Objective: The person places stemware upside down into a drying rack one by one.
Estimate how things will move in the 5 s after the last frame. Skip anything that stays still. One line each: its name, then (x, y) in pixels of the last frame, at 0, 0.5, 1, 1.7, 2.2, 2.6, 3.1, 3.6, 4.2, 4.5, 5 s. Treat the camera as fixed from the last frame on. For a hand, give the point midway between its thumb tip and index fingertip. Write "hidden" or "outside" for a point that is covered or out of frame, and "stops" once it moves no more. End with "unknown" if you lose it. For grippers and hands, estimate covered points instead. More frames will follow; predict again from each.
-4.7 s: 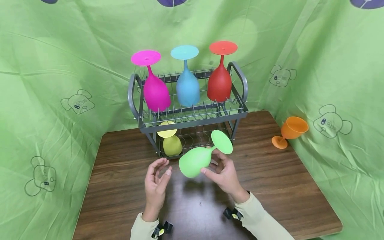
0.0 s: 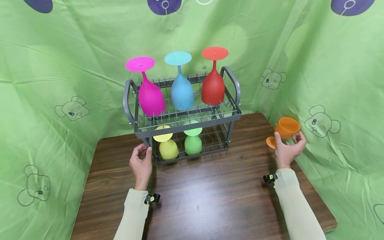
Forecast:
orange plastic wine glass: (284, 131) (284, 130) (284, 130) (278, 132) (271, 135) (254, 146) (226, 170) (206, 186) (198, 190) (198, 190) (197, 184)
left hand: (146, 147) (146, 147) (146, 147) (145, 148) (144, 153) (156, 163) (175, 178) (187, 187) (192, 189) (192, 189) (189, 186)
right hand: (290, 132) (290, 129) (289, 129) (286, 132) (279, 135) (263, 146) (234, 169) (208, 187) (196, 193) (196, 192) (196, 188)

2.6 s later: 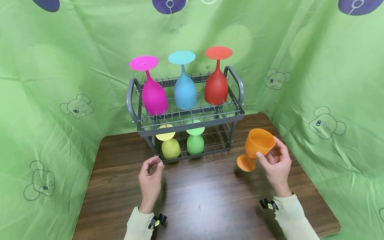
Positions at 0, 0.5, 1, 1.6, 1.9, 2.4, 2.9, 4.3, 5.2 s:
orange plastic wine glass: (257, 146) (229, 170) (208, 186) (201, 189) (201, 190) (200, 183) (199, 178) (205, 179) (213, 163)
left hand: (158, 162) (177, 177) (189, 186) (194, 189) (194, 189) (191, 185) (185, 182) (184, 187) (158, 171)
right hand: (266, 147) (236, 169) (210, 187) (198, 192) (198, 192) (198, 187) (207, 185) unknown

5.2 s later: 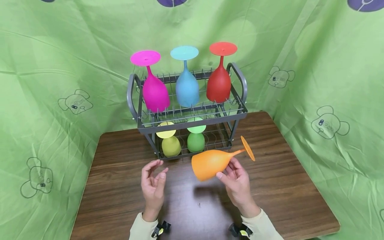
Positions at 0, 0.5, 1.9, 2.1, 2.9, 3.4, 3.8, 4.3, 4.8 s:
orange plastic wine glass: (215, 163) (218, 150) (205, 139) stops
left hand: (158, 169) (148, 159) (148, 146) stops
right hand: (219, 166) (222, 155) (220, 139) (221, 139) (211, 141) (207, 142) (204, 141) stops

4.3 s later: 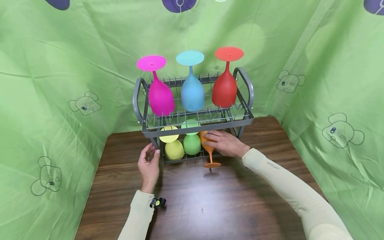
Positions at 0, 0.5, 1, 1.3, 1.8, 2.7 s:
orange plastic wine glass: (208, 143) (208, 143) (209, 143) (209, 142) (214, 136) (219, 140)
right hand: (208, 146) (208, 144) (209, 144) (209, 142) (216, 138) (219, 142)

